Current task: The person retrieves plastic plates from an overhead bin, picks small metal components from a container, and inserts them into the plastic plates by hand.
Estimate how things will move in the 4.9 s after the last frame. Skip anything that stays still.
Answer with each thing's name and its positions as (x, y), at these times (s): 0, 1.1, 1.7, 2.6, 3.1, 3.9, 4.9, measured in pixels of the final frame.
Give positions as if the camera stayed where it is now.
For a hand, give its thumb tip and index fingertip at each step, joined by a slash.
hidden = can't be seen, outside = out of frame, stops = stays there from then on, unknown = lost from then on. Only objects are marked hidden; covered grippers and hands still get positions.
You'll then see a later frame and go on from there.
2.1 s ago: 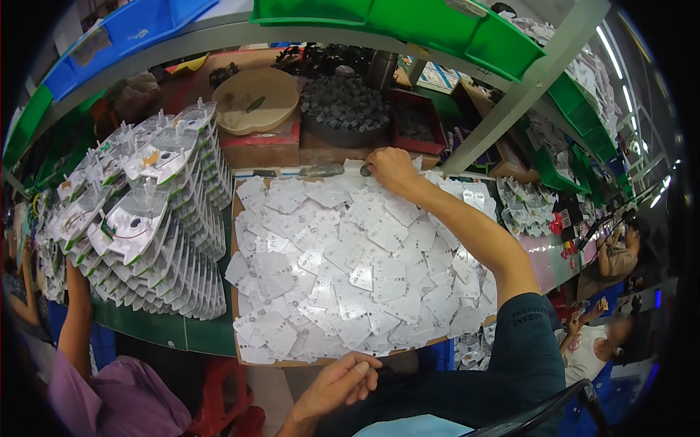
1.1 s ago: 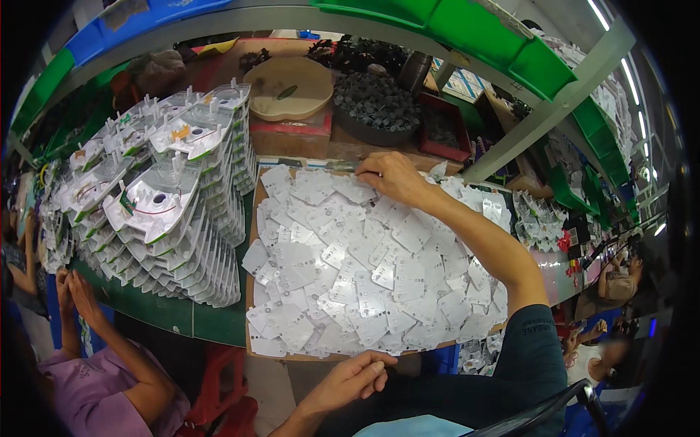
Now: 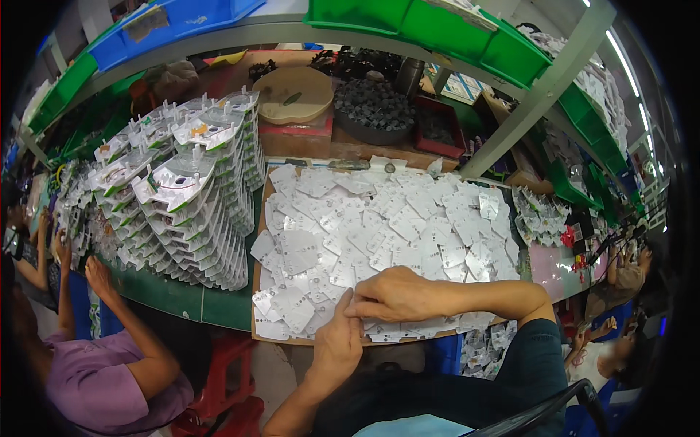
small translucent round piece: (351, 306) (370, 296) (375, 285) (389, 168) (392, 167) hidden hidden
small translucent round piece: hidden hidden hidden hidden hidden (316, 169) (339, 318)
left hand: (356, 314)/(352, 293) (362, 296)/(374, 298) (364, 295)/(375, 298) (366, 337)/(377, 330) (368, 346)/(380, 339) (337, 338)/(352, 333) (351, 327)/(336, 296)
right hand: (353, 311)/(364, 302) (384, 294)/(377, 289) (380, 287)/(381, 278) (398, 168)/(398, 167) (398, 166)/(402, 166) (324, 172)/(320, 168) (339, 323)/(349, 312)

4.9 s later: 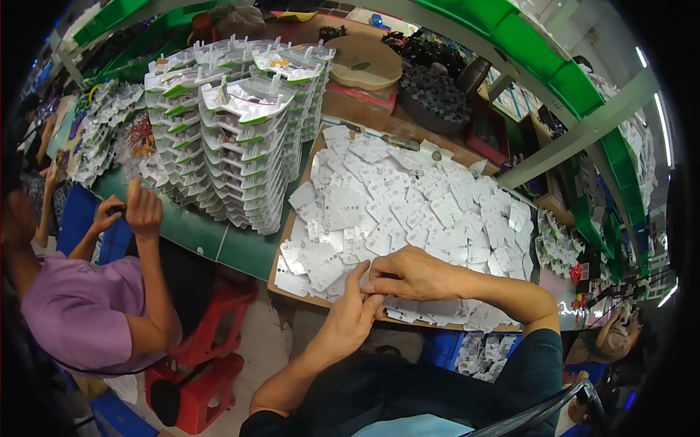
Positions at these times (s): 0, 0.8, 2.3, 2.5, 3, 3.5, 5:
small translucent round piece: (366, 284) (449, 170) (440, 155) hidden hidden hidden hidden
left hand: (376, 296)/(367, 263) (389, 301)/(401, 297) (383, 328)/(391, 324) (377, 332)/(385, 326) (356, 336)/(366, 329) (342, 329)/(350, 320) (382, 342)/(392, 333)
right hand: (370, 288)/(377, 281) (450, 174)/(450, 172) (447, 152)/(449, 153) (440, 147)/(442, 147) (348, 206)/(349, 200) (340, 212)/(337, 207) (440, 156)/(441, 155)

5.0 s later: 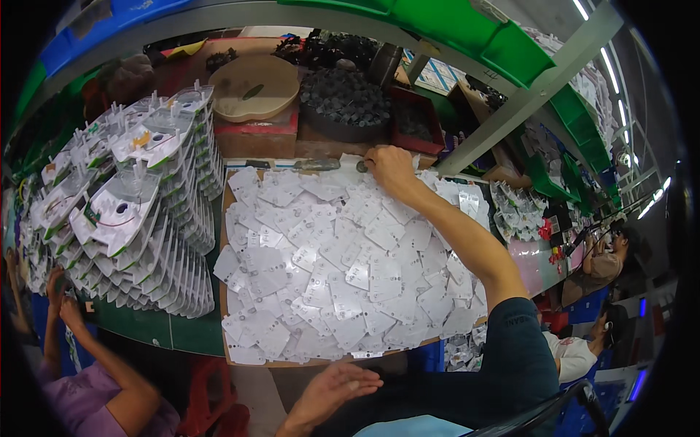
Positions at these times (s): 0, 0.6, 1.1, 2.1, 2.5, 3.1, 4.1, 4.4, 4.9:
small translucent round piece: hidden hidden hidden hidden hidden (260, 333) (293, 370) (311, 363) (346, 356)
left hand: (357, 382)/(365, 370) (363, 391)/(374, 382) (364, 390)/(376, 383) (356, 397)/(365, 390) (355, 406)/(365, 398) (312, 399)/(313, 391) (286, 379)/(287, 364) (302, 371)/(305, 357) (331, 357)/(344, 360)
right hand: (368, 163)/(369, 161) (370, 160)/(372, 160) (367, 164)/(370, 162) (373, 133)/(373, 140) (301, 272)/(299, 267) (276, 333)/(272, 332) (296, 376)/(308, 375) (316, 363)/(318, 361) (360, 357)/(353, 353)

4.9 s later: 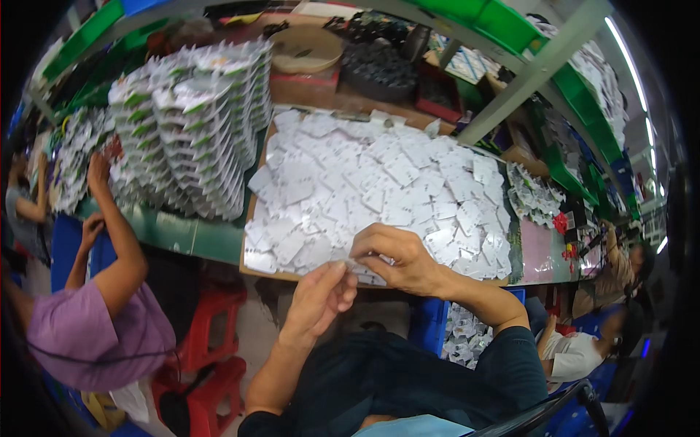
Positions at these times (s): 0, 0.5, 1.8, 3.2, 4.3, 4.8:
small translucent round piece: (350, 261) (366, 249) (389, 127) hidden hidden hidden
left hand: (337, 263)/(347, 271) (351, 247)/(363, 259) (361, 290)/(373, 296) (365, 305)/(378, 302) (309, 273)/(322, 272) (323, 263)/(336, 260)
right hand: (362, 262)/(356, 254) (385, 240)/(379, 230) (392, 125)/(394, 125) (397, 118)/(397, 120) (337, 231)/(334, 218) (346, 257)/(342, 246)

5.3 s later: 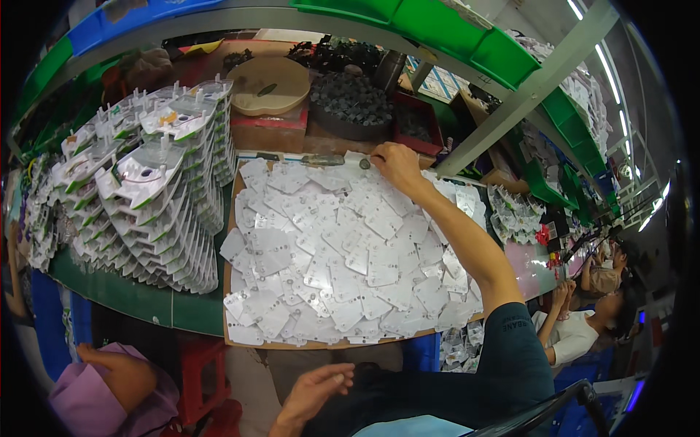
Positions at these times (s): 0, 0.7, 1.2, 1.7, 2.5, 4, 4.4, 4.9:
small translucent round piece: hidden hidden hidden hidden (326, 327) (340, 363) (345, 358) (357, 348)
left hand: (339, 377)/(349, 368) (347, 381)/(352, 378) (347, 382)/(355, 376) (343, 378)/(351, 374) (333, 364)/(340, 360) (348, 368)/(334, 351) (343, 361)/(345, 352) (344, 365)/(356, 358)
right hand: (374, 158)/(376, 157) (372, 159)/(374, 160) (371, 159)/(375, 160) (375, 154)/(377, 152) (338, 327)/(331, 324) (346, 363)/(350, 357) (351, 358)/(344, 359) (364, 345)/(363, 340)

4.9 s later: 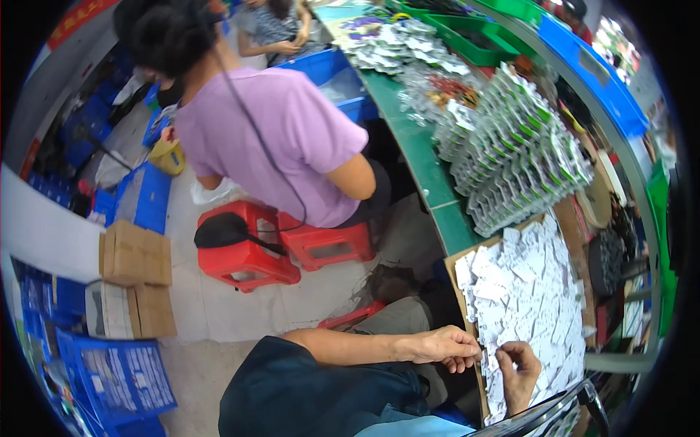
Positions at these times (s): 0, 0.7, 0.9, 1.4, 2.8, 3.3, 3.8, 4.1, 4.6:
small translucent round piece: (497, 351) (580, 292) (574, 290) (572, 292) hidden hidden hidden hidden hidden
left hand: (476, 351)/(478, 358) (446, 369)/(451, 376) (451, 359)/(447, 374) (449, 370)/(452, 376) (449, 375)/(452, 379) (444, 374)/(449, 376) (468, 354)/(473, 354) (496, 321)/(501, 324) (511, 329)/(513, 336)
right hand: (501, 354)/(506, 350) (582, 296)/(582, 295) (577, 292)/(577, 292) (576, 293)/(575, 294) (583, 290)/(583, 290) (546, 288)/(550, 286) (545, 298)/(551, 291) (510, 337)/(517, 327) (537, 336)/(543, 326)

